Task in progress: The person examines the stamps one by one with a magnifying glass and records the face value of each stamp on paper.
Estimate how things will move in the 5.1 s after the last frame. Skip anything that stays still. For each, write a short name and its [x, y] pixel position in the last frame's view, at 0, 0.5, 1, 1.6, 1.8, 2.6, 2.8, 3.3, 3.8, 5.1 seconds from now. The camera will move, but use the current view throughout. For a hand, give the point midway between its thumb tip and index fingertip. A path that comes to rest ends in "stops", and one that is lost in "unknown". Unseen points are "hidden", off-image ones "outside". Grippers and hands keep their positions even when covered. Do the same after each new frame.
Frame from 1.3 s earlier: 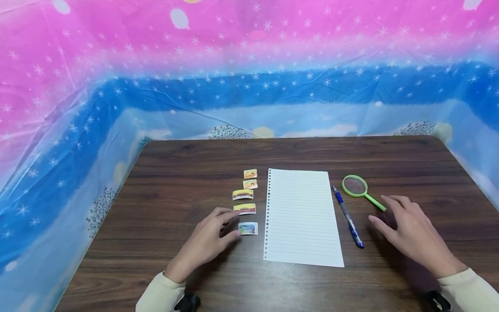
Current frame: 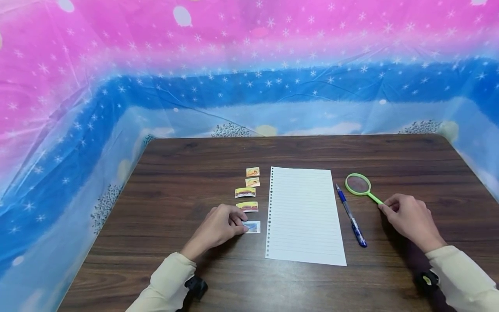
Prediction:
green magnifying glass: [365, 190] [363, 186] [334, 191] [299, 205] [292, 208] [274, 223] [272, 225] [269, 228] [274, 222] [335, 189]
right hand: [371, 204] [369, 200] [344, 203] [311, 213] [304, 216] [288, 228] [285, 229] [283, 231] [288, 227] [345, 200]

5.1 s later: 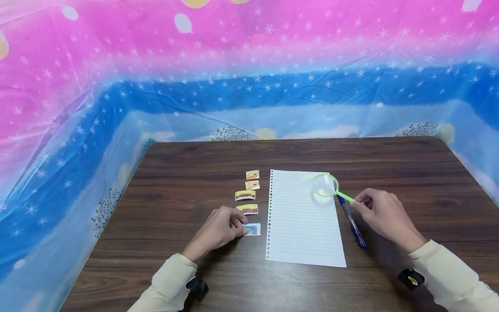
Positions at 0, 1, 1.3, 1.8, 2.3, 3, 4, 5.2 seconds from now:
green magnifying glass: [334, 191] [366, 188] stops
blue ballpoint pen: [350, 218] [350, 218] [350, 218] [350, 218] [350, 218] [350, 218] [349, 216] [353, 197]
right hand: [344, 201] [374, 199] [373, 200] [371, 203] [372, 198] [346, 205] [337, 215] [346, 198]

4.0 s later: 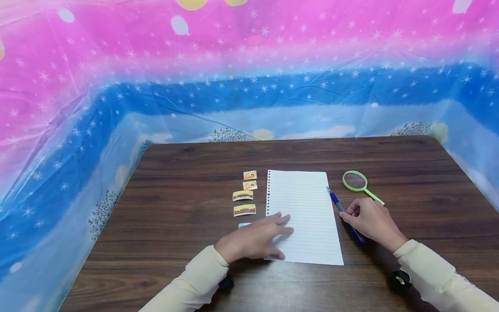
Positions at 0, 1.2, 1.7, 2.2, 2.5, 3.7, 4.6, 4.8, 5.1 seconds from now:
blue ballpoint pen: [345, 215] [349, 196] [348, 193] [348, 187] [347, 182] [333, 164] [309, 165] [304, 168] [301, 171]
right hand: [334, 214] [342, 197] [341, 192] [341, 184] [338, 181] [310, 167] [285, 169] [281, 172] [279, 176]

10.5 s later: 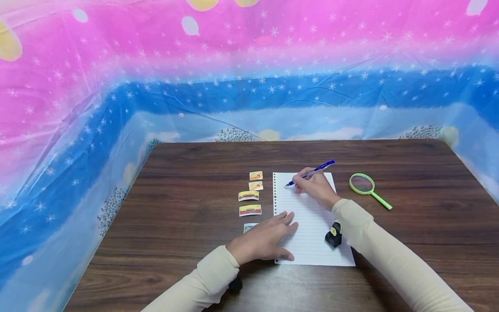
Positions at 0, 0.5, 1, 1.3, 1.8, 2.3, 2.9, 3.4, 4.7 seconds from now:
blue ballpoint pen: [310, 174] [310, 173] [309, 174] [309, 174] [310, 173] [311, 172] [310, 173] [309, 172] [358, 177]
right hand: [287, 178] [287, 177] [287, 178] [287, 179] [288, 178] [289, 176] [288, 177] [288, 177] [334, 176]

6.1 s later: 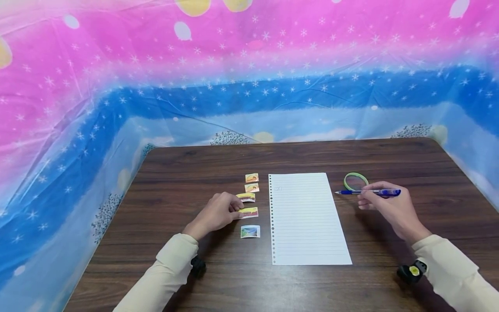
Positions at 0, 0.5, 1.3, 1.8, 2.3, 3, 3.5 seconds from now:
blue ballpoint pen: [368, 192] [371, 195] [359, 208] [355, 215] stops
right hand: [350, 190] [356, 193] [350, 207] [344, 214] [344, 211] [360, 195] [367, 198]

